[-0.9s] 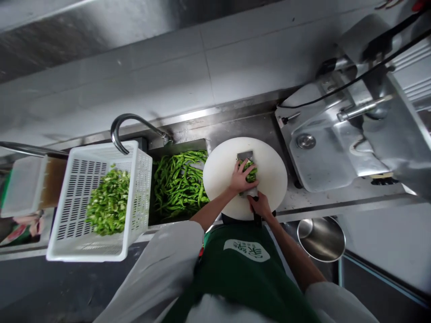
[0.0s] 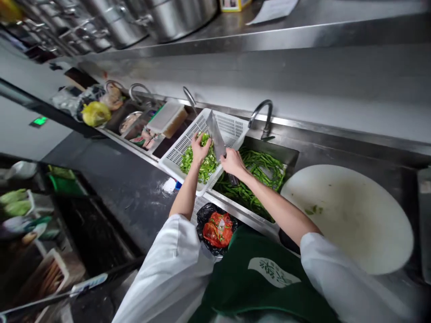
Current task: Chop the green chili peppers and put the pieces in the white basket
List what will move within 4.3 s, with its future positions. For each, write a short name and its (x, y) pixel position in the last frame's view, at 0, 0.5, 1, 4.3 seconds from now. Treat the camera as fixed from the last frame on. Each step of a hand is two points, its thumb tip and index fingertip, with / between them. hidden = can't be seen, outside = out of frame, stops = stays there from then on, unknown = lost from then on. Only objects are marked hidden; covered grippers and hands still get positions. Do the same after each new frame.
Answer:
steel cleaver with black handle: (218, 142) (310, 182) (374, 258) (359, 231)
left hand: (208, 141)/(204, 135) (227, 171)/(232, 171) (307, 215)/(311, 222) (264, 156)/(259, 154)
right hand: (221, 157)/(222, 158) (310, 209)/(314, 213) (368, 279)/(372, 286) (351, 251)/(354, 265)

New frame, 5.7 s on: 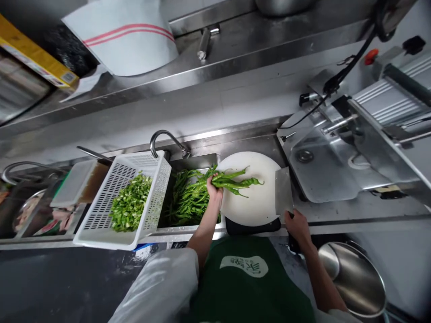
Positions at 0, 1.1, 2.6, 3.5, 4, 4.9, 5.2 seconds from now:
steel cleaver with black handle: (284, 196) (283, 196) (282, 195) (280, 195) (277, 205) (266, 196) (275, 195)
bunch of long green chili peppers: (230, 181) (243, 185) (252, 188) (244, 188) (242, 188) (239, 189) (242, 192)
left hand: (212, 173)/(214, 176) (234, 192)/(228, 187) (251, 180)/(252, 181) (260, 201)/(261, 195) (260, 199)/(259, 190) (255, 191)/(255, 189) (251, 186)/(254, 184)
right hand: (286, 211)/(285, 215) (286, 214)/(286, 216) (285, 213)/(286, 216) (285, 216)/(286, 215) (287, 233)/(288, 236) (276, 210)/(277, 211) (285, 212)/(288, 214)

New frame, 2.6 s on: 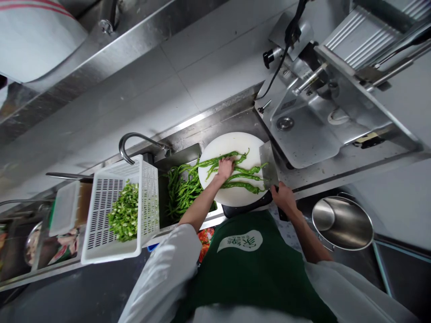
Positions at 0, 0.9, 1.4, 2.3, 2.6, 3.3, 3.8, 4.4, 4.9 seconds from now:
steel cleaver with black handle: (269, 170) (266, 170) (264, 181) (253, 174) (261, 171) (260, 175) (256, 172) (259, 168) (253, 165)
bunch of long green chili peppers: (234, 171) (227, 173) (225, 174) (221, 175) (225, 177) (222, 173) stops
left hand: (236, 163)/(237, 163) (248, 181)/(248, 175) (248, 178)/(246, 170) (242, 172)/(241, 170) (237, 168)/(240, 165) (242, 181)/(242, 178) (238, 166)/(242, 166) (225, 158)/(227, 154) (232, 160)/(232, 158)
right hand: (273, 186)/(275, 188) (273, 189)/(275, 187) (276, 205)/(278, 207) (264, 185)/(266, 186) (273, 185)/(276, 186) (271, 189)/(273, 189) (272, 185)/(274, 185) (272, 182)/(274, 184) (264, 177)/(267, 178)

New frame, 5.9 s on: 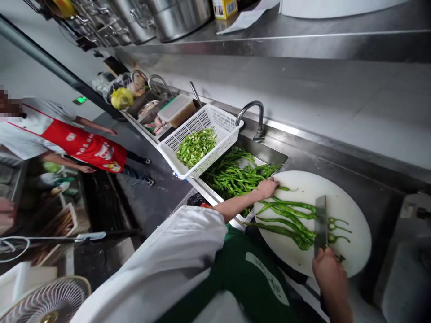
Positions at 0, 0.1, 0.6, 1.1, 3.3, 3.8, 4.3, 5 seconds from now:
steel cleaver with black handle: (321, 228) (314, 228) (327, 245) (321, 230) hidden hidden (356, 264) (327, 248)
bunch of long green chili peppers: (291, 222) (291, 222) (291, 222) (291, 222) (291, 222) (291, 222) (291, 222) (295, 211)
single long green chili pepper: (276, 187) (274, 179) (294, 196) (286, 195) (285, 188) stops
cut green pepper stems: (338, 234) (338, 234) (338, 234) (338, 234) hidden (193, 220) (199, 217) hidden
left hand: (273, 187)/(276, 186) (278, 183)/(281, 182) (303, 200)/(305, 199) (301, 200)/(302, 199) (355, 255)/(367, 263) (199, 218)/(199, 217) (197, 203)/(195, 201) (300, 227)/(304, 207)
right hand: (317, 247)/(317, 253) (318, 254)/(318, 258) (326, 269)/(324, 271) (321, 254)/(321, 255) unknown

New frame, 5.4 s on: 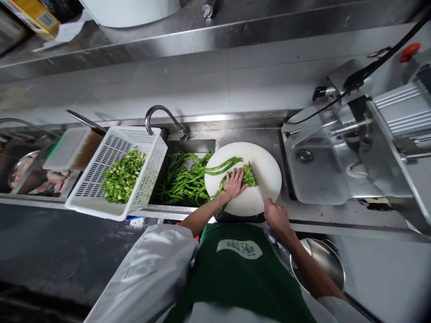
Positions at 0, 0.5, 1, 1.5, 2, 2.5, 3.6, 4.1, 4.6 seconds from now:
steel cleaver with black handle: (258, 185) (261, 181) (260, 181) (259, 181) (259, 181) (256, 179) (273, 189) (268, 189) (263, 188)
left hand: (247, 184)/(245, 170) (238, 171)/(237, 161) (240, 169)/(242, 162) (221, 179)/(223, 174) (221, 183)/(227, 181) (252, 187)/(249, 170) (254, 176)/(250, 165) (254, 177)/(252, 166) (254, 181)/(253, 169)

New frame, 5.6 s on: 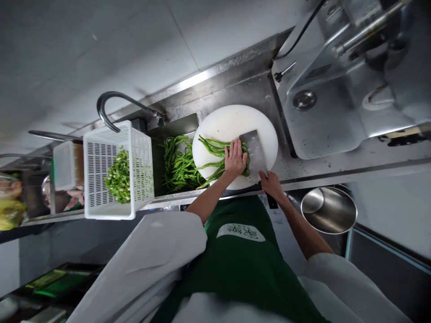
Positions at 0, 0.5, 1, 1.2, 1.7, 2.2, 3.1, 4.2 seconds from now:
steel cleaver with black handle: (254, 156) (259, 169) (257, 173) (254, 170) (255, 171) (254, 173) (255, 172) (243, 168)
bunch of long green chili peppers: (226, 159) (231, 162) (231, 163) (230, 162) (233, 162) (234, 163) (240, 165) (240, 164)
left hand: (248, 155)/(242, 143) (246, 164)/(240, 148) (246, 163)/(240, 147) (246, 163)/(240, 148) (248, 169)/(242, 153) (240, 166)/(237, 150) (248, 170)/(243, 153) (239, 162)/(233, 146)
right hand: (261, 174)/(261, 181) (261, 180)/(265, 189) (257, 184)/(258, 192) (252, 182)/(254, 190) (254, 185)/(257, 193) (253, 185)/(259, 192) (257, 190)/(258, 202) (246, 188)/(247, 199)

